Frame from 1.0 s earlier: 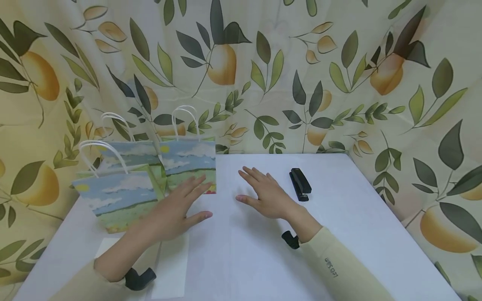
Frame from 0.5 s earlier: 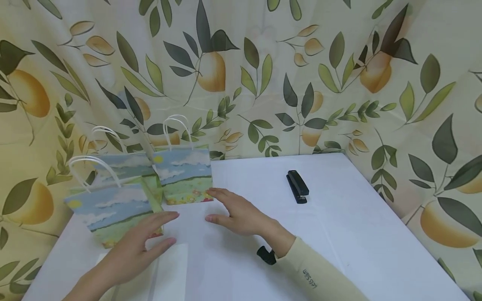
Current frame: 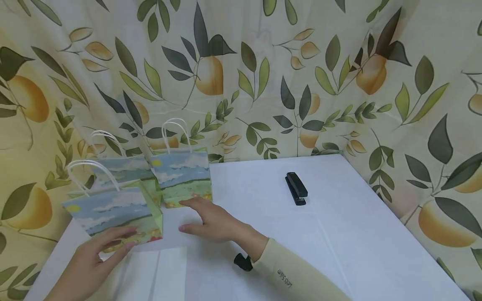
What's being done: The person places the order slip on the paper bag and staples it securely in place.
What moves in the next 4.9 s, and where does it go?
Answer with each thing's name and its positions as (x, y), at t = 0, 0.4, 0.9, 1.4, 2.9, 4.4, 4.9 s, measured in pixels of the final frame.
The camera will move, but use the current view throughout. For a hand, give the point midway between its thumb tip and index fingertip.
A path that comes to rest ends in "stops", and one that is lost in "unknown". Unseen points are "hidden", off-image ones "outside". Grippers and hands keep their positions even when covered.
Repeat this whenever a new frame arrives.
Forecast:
landscape-print paper gift bag: (115, 219) (115, 219) (117, 219) (120, 220) (193, 200) (226, 209) (226, 209)
left hand: (146, 235) (114, 236) (98, 228) (113, 226) (183, 212) (211, 214) (207, 186)
right hand: (188, 213) (173, 215) (158, 216) (159, 219) (228, 198) (260, 208) (262, 186)

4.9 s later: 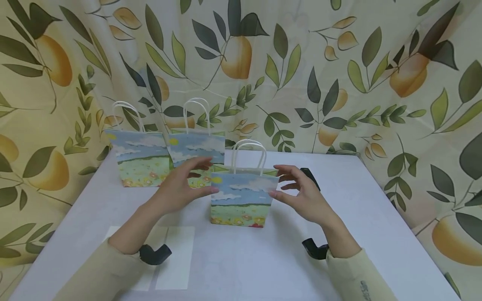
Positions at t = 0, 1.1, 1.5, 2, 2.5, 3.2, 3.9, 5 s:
white paper order slip: (176, 258) (176, 258) (176, 258) (176, 258) (176, 258) (176, 258) (175, 259) (197, 223)
left hand: (224, 175) (230, 180) (229, 180) (224, 178) (197, 218) (187, 237) (186, 238) (204, 211)
right hand: (281, 181) (270, 180) stops

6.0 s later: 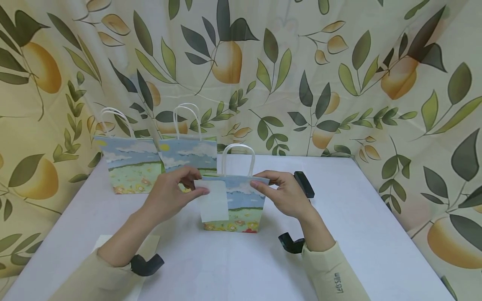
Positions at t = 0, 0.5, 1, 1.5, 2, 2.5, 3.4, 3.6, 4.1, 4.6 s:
white paper order slip: (213, 201) (222, 199) (230, 198) (233, 197) stops
left hand: (214, 187) (225, 181) (236, 181) (239, 183) stops
right hand: (259, 184) (259, 184) (259, 184) (259, 185) (256, 184) (257, 184) (263, 181) (279, 168) (302, 163) (315, 174)

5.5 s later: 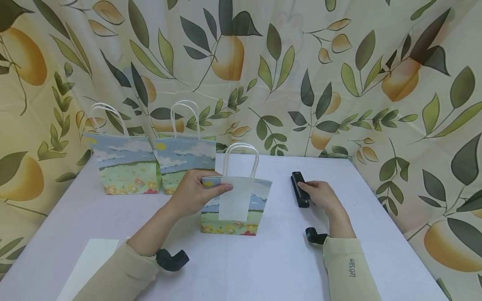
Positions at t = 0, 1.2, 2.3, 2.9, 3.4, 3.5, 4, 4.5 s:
black stapler: (300, 189) (295, 179) (292, 160) (294, 154) (288, 155) (286, 157) (275, 166) (265, 173)
right hand: (312, 184) (305, 171) (305, 158) (306, 157) (305, 162) (304, 163) (289, 172) (278, 177)

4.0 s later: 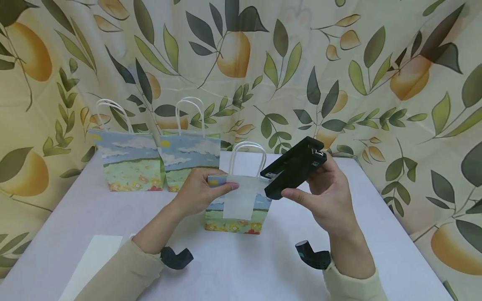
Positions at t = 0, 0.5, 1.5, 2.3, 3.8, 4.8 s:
black stapler: (294, 168) (280, 173) (257, 163) (249, 164) stops
right hand: (296, 172) (284, 177) (266, 162) (254, 171) stops

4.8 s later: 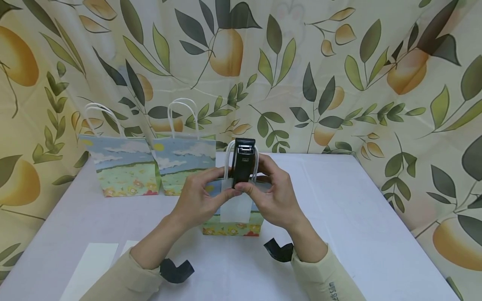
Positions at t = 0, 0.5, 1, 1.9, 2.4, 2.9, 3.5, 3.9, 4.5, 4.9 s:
black stapler: (243, 163) (243, 164) (245, 167) (280, 162) (302, 143) (295, 144) (302, 156) (309, 162) (310, 175) (310, 180)
right hand: (249, 172) (249, 172) (249, 174) (279, 164) (307, 142) (305, 138) (304, 152) (317, 160) (321, 173) (321, 177)

